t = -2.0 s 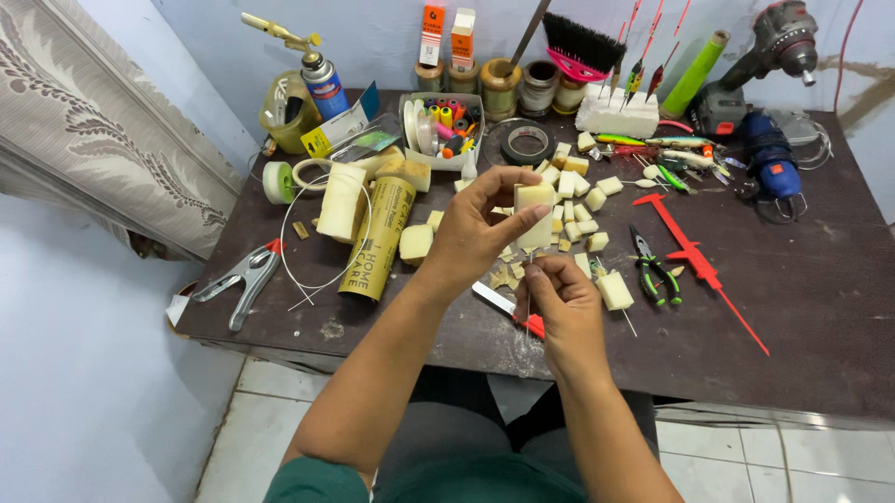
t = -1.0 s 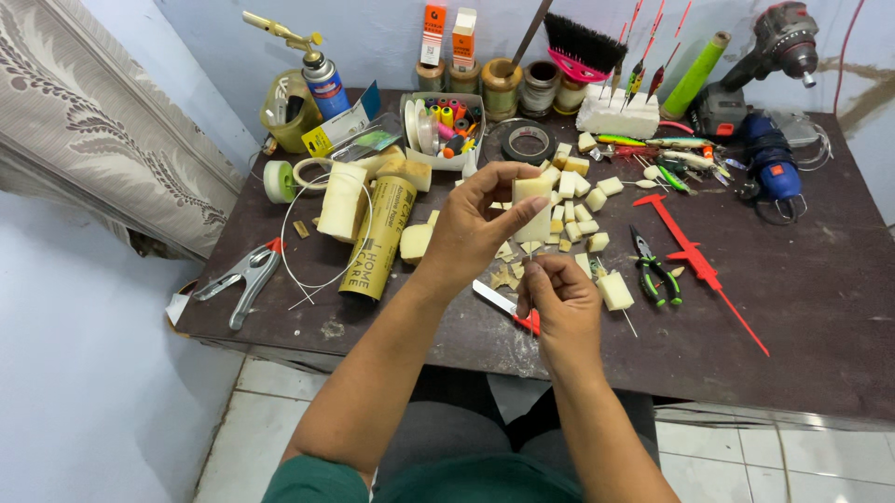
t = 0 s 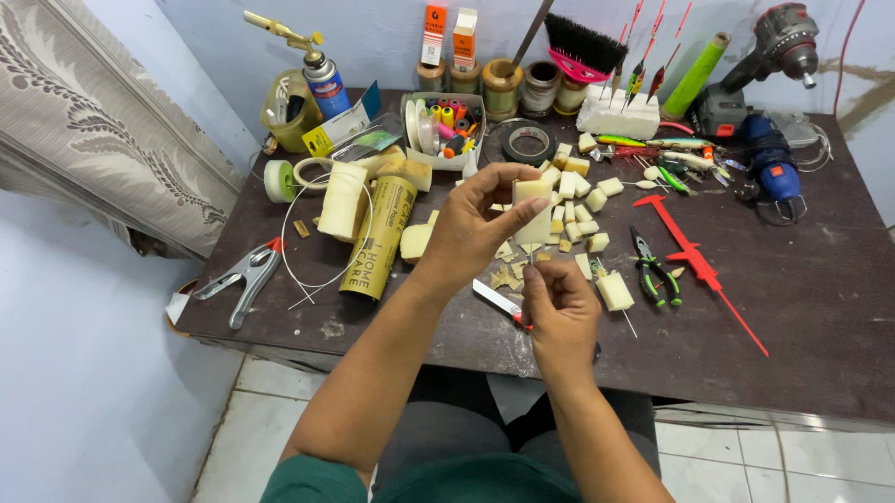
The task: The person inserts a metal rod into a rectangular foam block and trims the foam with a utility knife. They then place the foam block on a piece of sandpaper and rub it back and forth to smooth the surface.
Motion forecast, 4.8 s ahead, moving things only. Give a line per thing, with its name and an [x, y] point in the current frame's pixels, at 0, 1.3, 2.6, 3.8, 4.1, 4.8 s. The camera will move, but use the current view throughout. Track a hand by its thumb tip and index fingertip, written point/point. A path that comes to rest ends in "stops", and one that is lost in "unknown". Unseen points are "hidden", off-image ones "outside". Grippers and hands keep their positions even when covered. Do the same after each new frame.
left hand: [542, 207]/[538, 178] [548, 208]/[542, 178] [541, 196]/[538, 168] [532, 191]/[534, 166] [536, 195]/[536, 171] [539, 199]/[539, 172]

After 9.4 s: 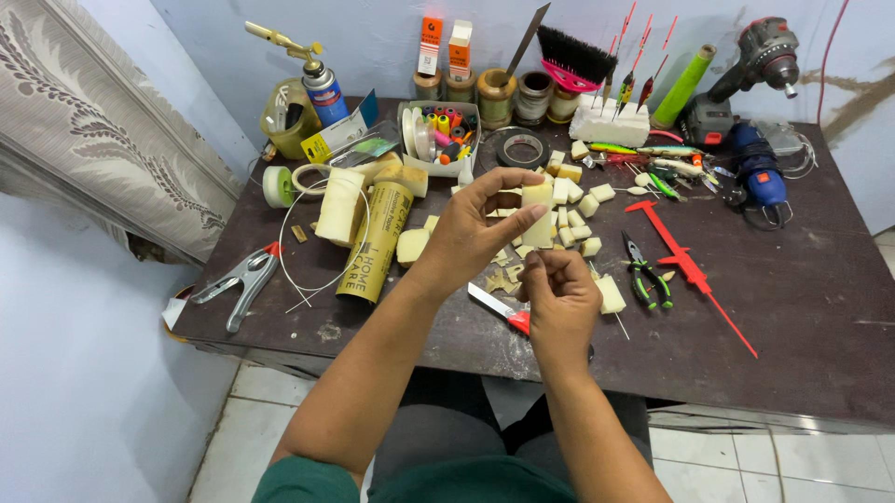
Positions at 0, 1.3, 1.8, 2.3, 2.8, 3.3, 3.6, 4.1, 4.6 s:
left hand: [540, 210]/[541, 177] [527, 197]/[530, 168] [536, 213]/[537, 180] [535, 215]/[535, 182] [531, 215]/[532, 181] [534, 217]/[535, 182] [533, 219]/[536, 186] [531, 211]/[537, 186] [528, 209]/[531, 184]
right hand: [529, 256]/[529, 261] [548, 254]/[534, 253] [526, 258]/[530, 257] stops

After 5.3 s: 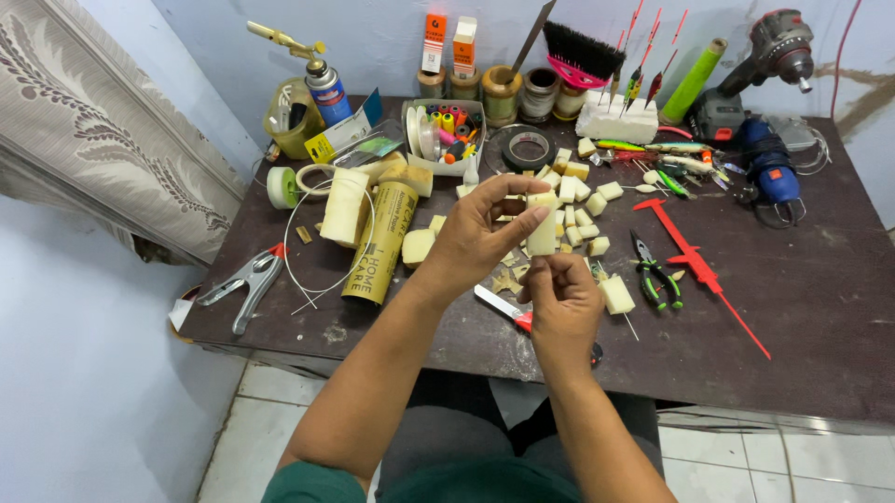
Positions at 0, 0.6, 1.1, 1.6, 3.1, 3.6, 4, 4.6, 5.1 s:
rectangular cream foam block: [541, 224] [539, 223] [543, 219] [541, 214] [541, 203] [542, 214] stops
left hand: [542, 212]/[545, 188] [541, 212]/[540, 186] [543, 209]/[545, 181] [540, 203]/[545, 177] [527, 210]/[525, 152] [531, 200]/[541, 173] [539, 210]/[540, 180] stops
right hand: [536, 259]/[532, 267] [530, 263]/[537, 263] [537, 256]/[538, 262] [533, 257]/[540, 255] [536, 258]/[543, 245] [535, 258]/[537, 260] stops

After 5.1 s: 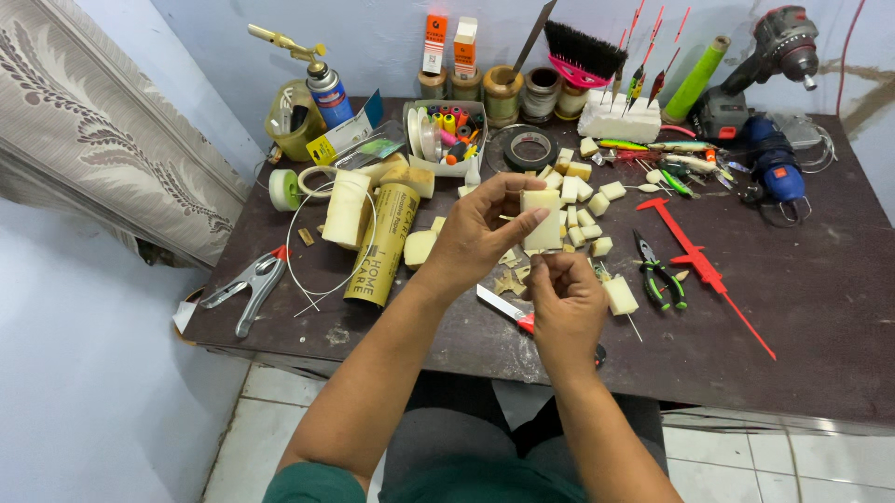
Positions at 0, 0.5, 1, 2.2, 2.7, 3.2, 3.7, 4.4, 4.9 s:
rectangular cream foam block: [541, 221] [542, 222] [539, 220] [544, 224] [537, 218] [543, 218] [545, 219] [543, 219] [558, 254]
left hand: [541, 215]/[542, 186] [539, 217]/[540, 188] [538, 215]/[539, 187] [542, 220]/[545, 193] [544, 215]/[541, 184] [549, 214]/[545, 185] [551, 215]/[547, 184] [548, 216]/[545, 184] [561, 277]/[542, 187]

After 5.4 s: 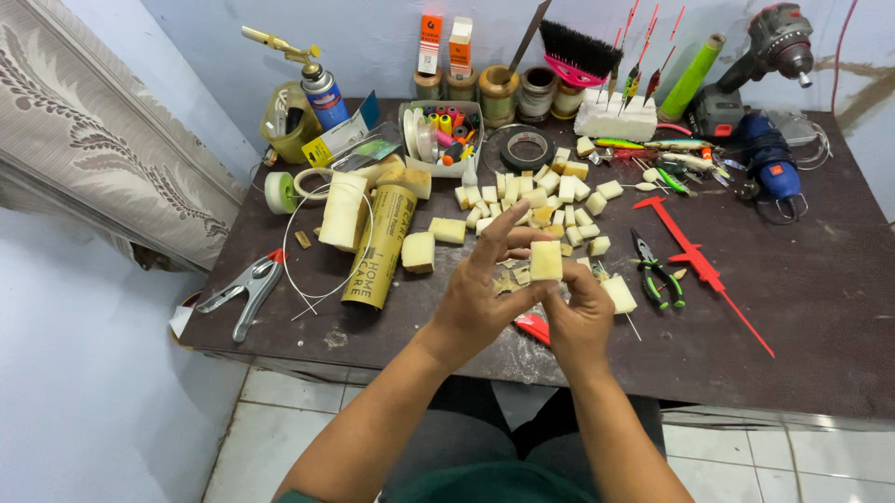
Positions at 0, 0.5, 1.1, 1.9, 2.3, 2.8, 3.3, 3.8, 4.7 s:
rectangular cream foam block: [545, 261] [521, 250] [524, 267] [521, 272] [519, 269] [492, 275] [476, 283] [487, 291] [513, 285]
thin metal rod: [534, 271] [531, 277] [527, 281] [524, 286] [519, 282] [492, 280] [477, 287] [487, 291] hidden
left hand: [556, 287]/[525, 200] [522, 247]/[497, 196] [528, 261]/[519, 237] [524, 267]/[515, 245] [515, 260]/[510, 239] [479, 252]/[505, 239] [474, 270]/[490, 271] [491, 289]/[488, 280] [515, 292]/[511, 271]
right hand: [537, 275]/[541, 273] [538, 299]/[534, 296] [532, 300]/[524, 297] [525, 307]/[520, 302] [521, 311]/[515, 303] [514, 352]/[500, 353] [554, 352]/[544, 350] [590, 336]/[581, 332] [520, 306]/[539, 259]

